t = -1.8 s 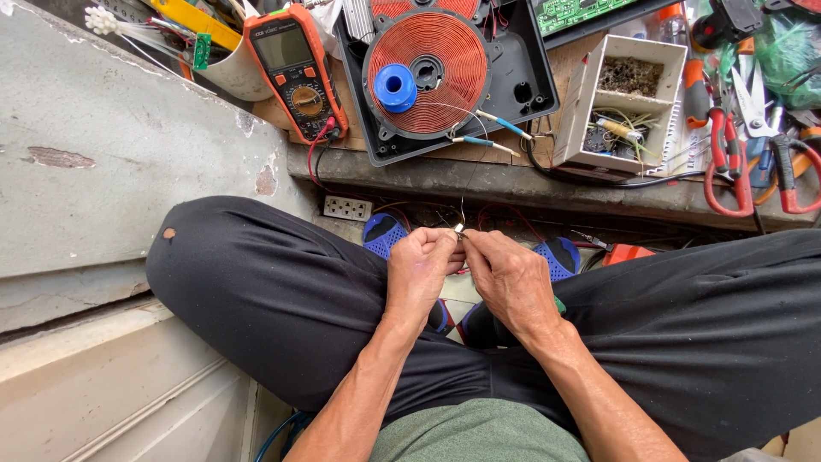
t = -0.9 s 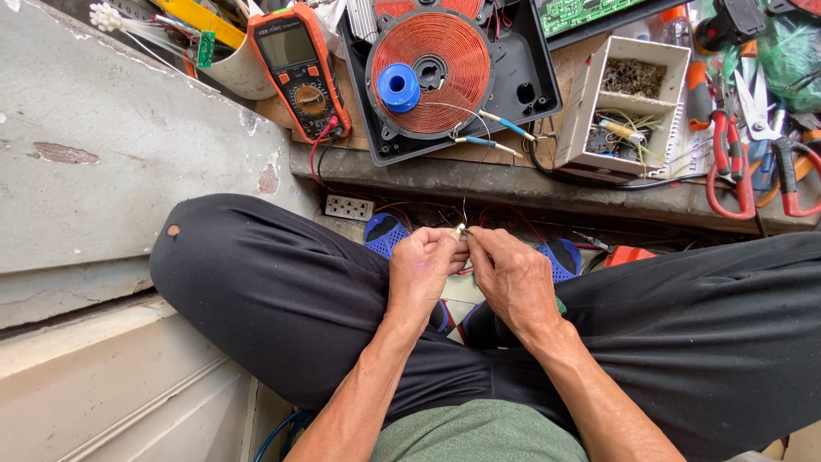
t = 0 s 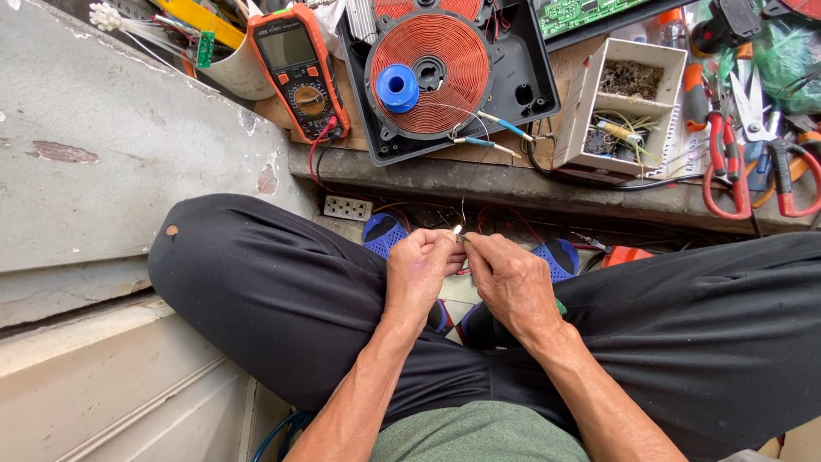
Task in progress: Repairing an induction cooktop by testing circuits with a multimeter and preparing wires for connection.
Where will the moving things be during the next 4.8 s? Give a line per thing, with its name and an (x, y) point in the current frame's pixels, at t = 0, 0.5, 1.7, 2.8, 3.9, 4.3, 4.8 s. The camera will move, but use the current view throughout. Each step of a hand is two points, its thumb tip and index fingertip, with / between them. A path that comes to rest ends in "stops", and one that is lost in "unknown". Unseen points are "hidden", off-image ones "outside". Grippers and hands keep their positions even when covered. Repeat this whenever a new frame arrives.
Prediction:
green utility knife: (559, 305) (561, 307) (564, 305) (504, 301) stops
thin wire with white connector: (457, 231) (455, 232) (458, 230) (469, 232) (467, 233) (471, 234) (475, 238)
left hand: (456, 240)/(457, 235) (454, 240)/(457, 235) (455, 240)/(457, 235) (464, 241)/(464, 239) (475, 246)/(480, 243) stops
right hand: (471, 245)/(464, 242) (471, 245)/(465, 241) (476, 240)/(469, 241) (490, 240)/(479, 220) (483, 235)/(465, 233) (489, 232)/(469, 242) (490, 229)/(475, 243)

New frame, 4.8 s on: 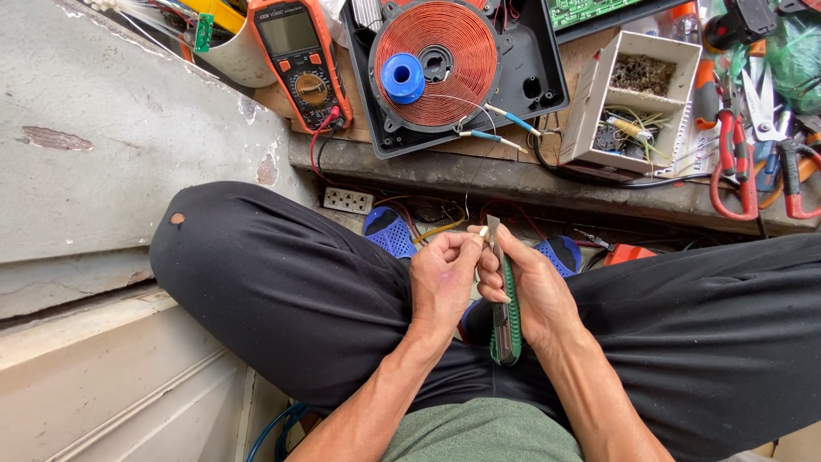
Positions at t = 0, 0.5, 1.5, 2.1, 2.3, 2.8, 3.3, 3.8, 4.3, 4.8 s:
green utility knife: (507, 298) (517, 297) (520, 307) stops
left hand: (486, 242)/(492, 240) (485, 248)/(489, 245) (472, 231)/(470, 236) stops
right hand: (499, 224)/(483, 238) (506, 230)/(485, 239) (504, 240)/(480, 228) (502, 241)/(479, 225) (508, 239)/(481, 225) (498, 249)/(483, 225) (500, 246)/(482, 226) (494, 250)/(480, 225) stops

